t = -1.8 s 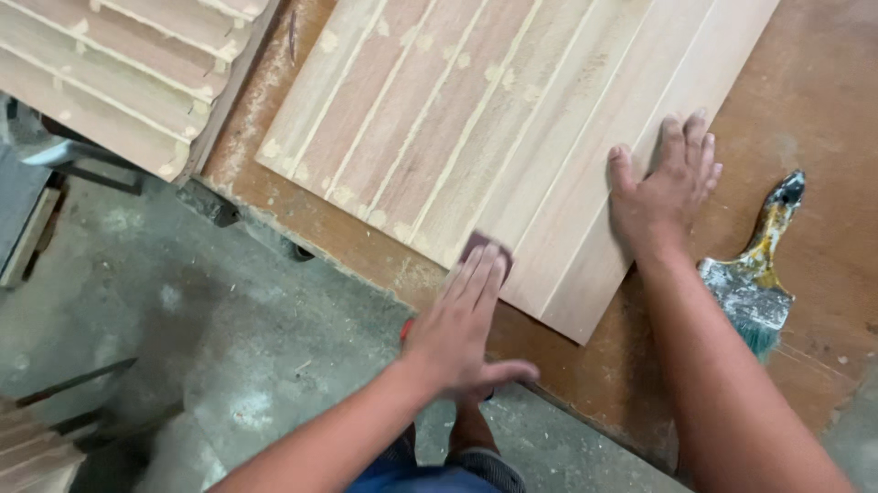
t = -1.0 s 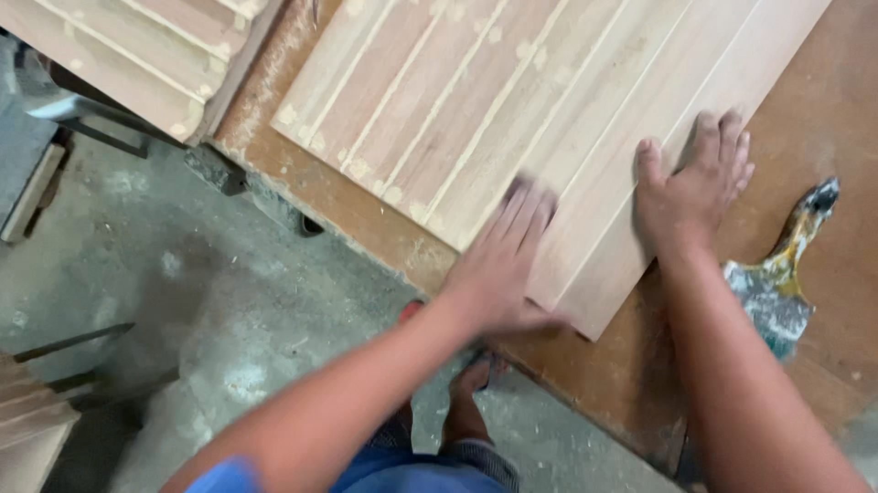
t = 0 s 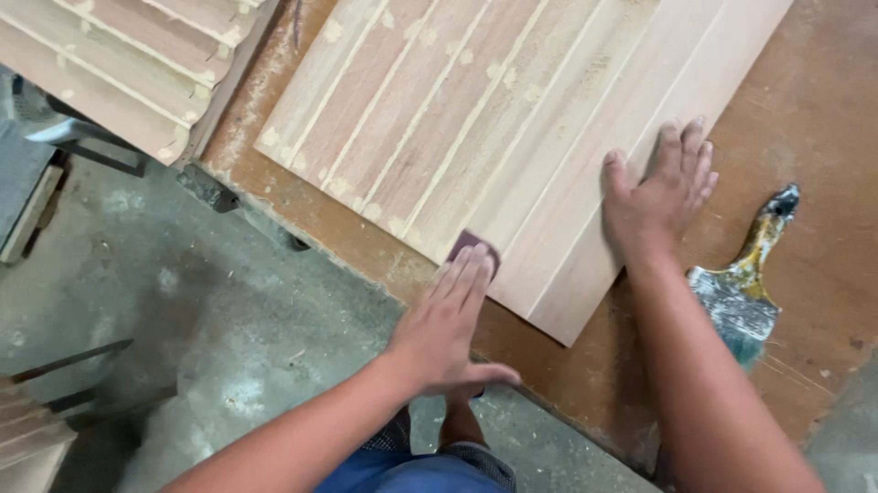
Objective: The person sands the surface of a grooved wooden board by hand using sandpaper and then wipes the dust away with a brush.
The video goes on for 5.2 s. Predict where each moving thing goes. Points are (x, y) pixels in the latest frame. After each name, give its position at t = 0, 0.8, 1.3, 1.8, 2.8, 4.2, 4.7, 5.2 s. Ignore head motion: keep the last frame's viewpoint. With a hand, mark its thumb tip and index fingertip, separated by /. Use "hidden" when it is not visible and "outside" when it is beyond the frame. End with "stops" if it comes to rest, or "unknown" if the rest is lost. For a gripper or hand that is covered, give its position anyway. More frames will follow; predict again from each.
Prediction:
maroon sandpaper block: (473, 255) (629, 171) (533, 287) (463, 289) (473, 262) (457, 288) (457, 285) (473, 269)
left hand: (534, 373)/(498, 252) (592, 160)/(624, 172) (496, 150)/(501, 80) (479, 140)/(475, 77) (483, 140)/(480, 74) stops
right hand: (612, 164)/(665, 132) (581, 203)/(645, 149) (524, 322)/(548, 282) (421, 304)/(466, 265) (427, 281)/(475, 244) (420, 304)/(469, 268) (425, 302)/(475, 264) (434, 294)/(482, 254)

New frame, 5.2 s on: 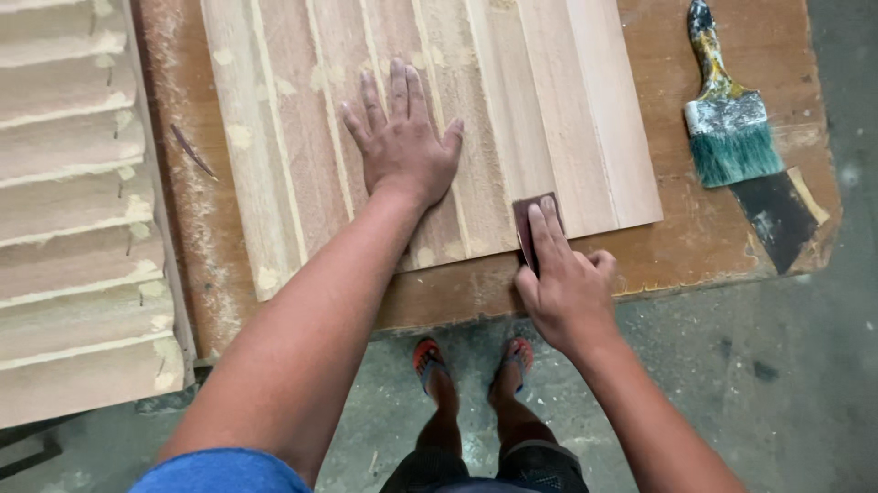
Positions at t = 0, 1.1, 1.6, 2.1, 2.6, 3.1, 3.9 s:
maroon sandpaper block: (538, 225) (545, 235) (537, 223) (531, 202) (539, 245) (542, 216) (543, 216)

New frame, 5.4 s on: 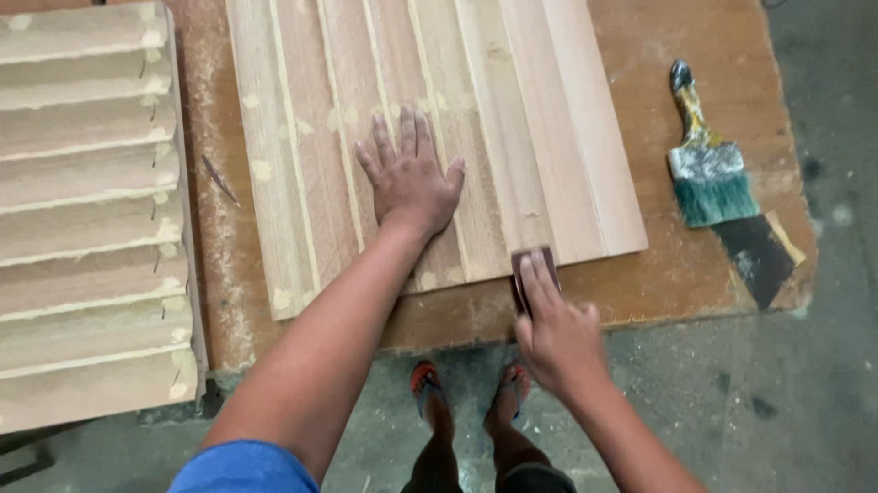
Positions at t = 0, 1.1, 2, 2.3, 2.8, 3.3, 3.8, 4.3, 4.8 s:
maroon sandpaper block: (535, 275) (534, 277) (523, 243) (531, 245) (538, 272) (532, 231) (541, 262) (528, 217) (539, 258)
right hand: (520, 313)/(522, 255) (527, 315)/(528, 257) (512, 303)/(509, 239) (514, 303)/(515, 240) (518, 346)/(521, 257) (480, 324)/(514, 229) (474, 360)/(522, 257) (468, 315)/(511, 217) (472, 351)/(516, 247)

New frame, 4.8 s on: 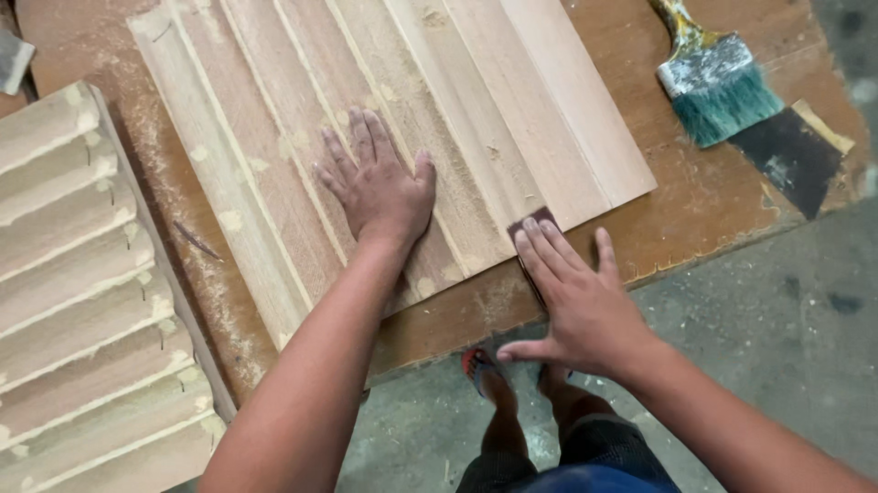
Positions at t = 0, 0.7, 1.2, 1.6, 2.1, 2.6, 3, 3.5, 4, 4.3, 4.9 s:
maroon sandpaper block: (535, 234) (526, 222) (517, 195) (477, 129) (612, 263) (510, 372) (542, 412) (576, 389) hidden hidden hidden
green-bristled paintbrush: (704, 66) (704, 66) (704, 66) (704, 66) (704, 66) (704, 59) (528, 169) (513, 136) (605, 4) (505, 75) outside
left hand: (429, 160)/(370, 118) (428, 159)/(372, 118) (431, 155)/(371, 114) (428, 152)/(366, 110) (611, 258)/(590, 240) (514, 401)/(493, 381) (547, 436)/(527, 424) (553, 379)/(553, 394) (566, 315)/(516, 241) (560, 349)/(505, 275) (529, 350)/(498, 277)
right hand: (488, 351)/(508, 228) (484, 328)/(499, 209) (469, 306)/(487, 185) (490, 156)/(461, 103) (619, 234)/(598, 241) (687, 84)/(700, 53) (520, 168)/(484, 164) (502, 148)/(471, 144) (578, 36)/(555, 31) (491, 81)/(477, 56) outside

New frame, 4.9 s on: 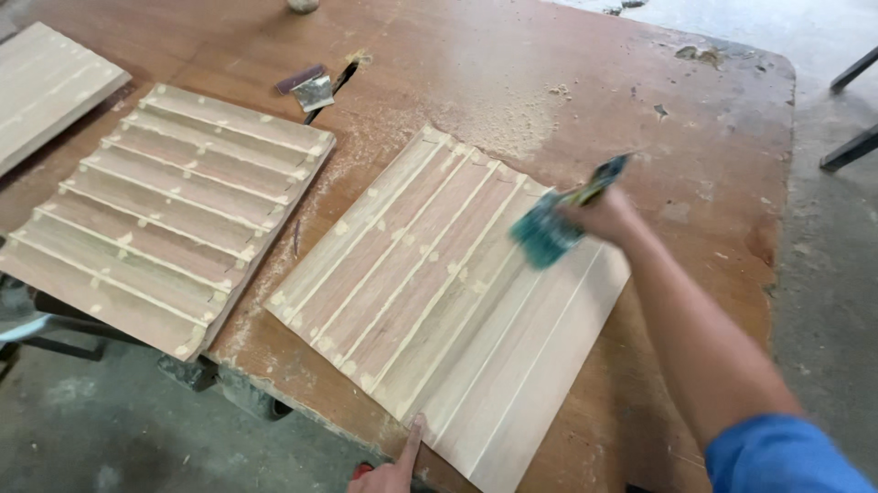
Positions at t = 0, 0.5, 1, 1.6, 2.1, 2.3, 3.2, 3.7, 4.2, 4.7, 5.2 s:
maroon sandpaper block: hidden hidden outside (296, 335) (273, 328) (213, 307) (163, 255) (201, 310) (180, 292) (221, 336) (252, 376)
green-bristled paintbrush: (565, 215) (463, 371) (448, 380) (653, 428) (675, 422) stops
grooved wooden board: (460, 281) (460, 281) (460, 281) (460, 281) (442, 270) (431, 267) (446, 249) (485, 264) (469, 260) (468, 268) (468, 284)
left hand: (391, 487)/(420, 418) outside/(416, 424) (339, 453)/(331, 466) (313, 297)/(302, 259) (302, 285)/(304, 268) (263, 264)/(278, 246) (213, 195)/(251, 196) (242, 265)/(273, 246) (223, 240)/(246, 228) (254, 285)/(267, 262) (286, 322)/(290, 288)
right hand: (559, 208)/(576, 198) (465, 388)/(448, 363) (454, 401)/(436, 373) (639, 442)/(697, 457) (509, 468)/(526, 470) outside/(563, 492) outside/(653, 485) outside outside (552, 486)/(558, 488) (524, 473)/(550, 474)

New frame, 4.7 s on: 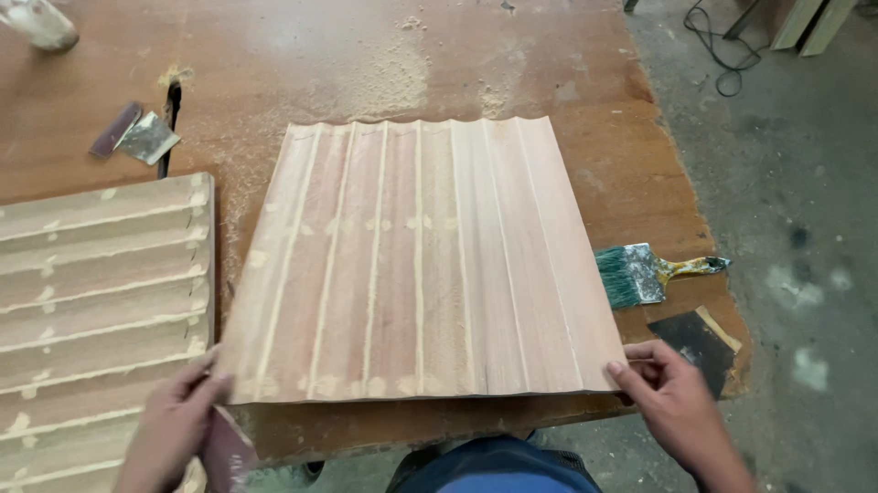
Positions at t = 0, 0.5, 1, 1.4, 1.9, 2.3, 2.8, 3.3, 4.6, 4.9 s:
maroon sandpaper block: (228, 449) (286, 462) (461, 396) (494, 330) (486, 293) (487, 297) (489, 314) (488, 304) (485, 287) (493, 368)
left hand: (229, 378)/(223, 347) (286, 390)/(264, 357) (449, 398)/(436, 392) (513, 376)/(506, 326) (565, 343)/(495, 286) (575, 351)/(499, 289) (578, 350)/(502, 305) (580, 357)/(501, 300) (574, 339)/(495, 285) (586, 416)/(505, 344)
right hand: (609, 368)/(612, 366) (575, 373)/(589, 360) (514, 205)/(538, 169) (492, 190)/(521, 158) (493, 197)/(510, 170) stops

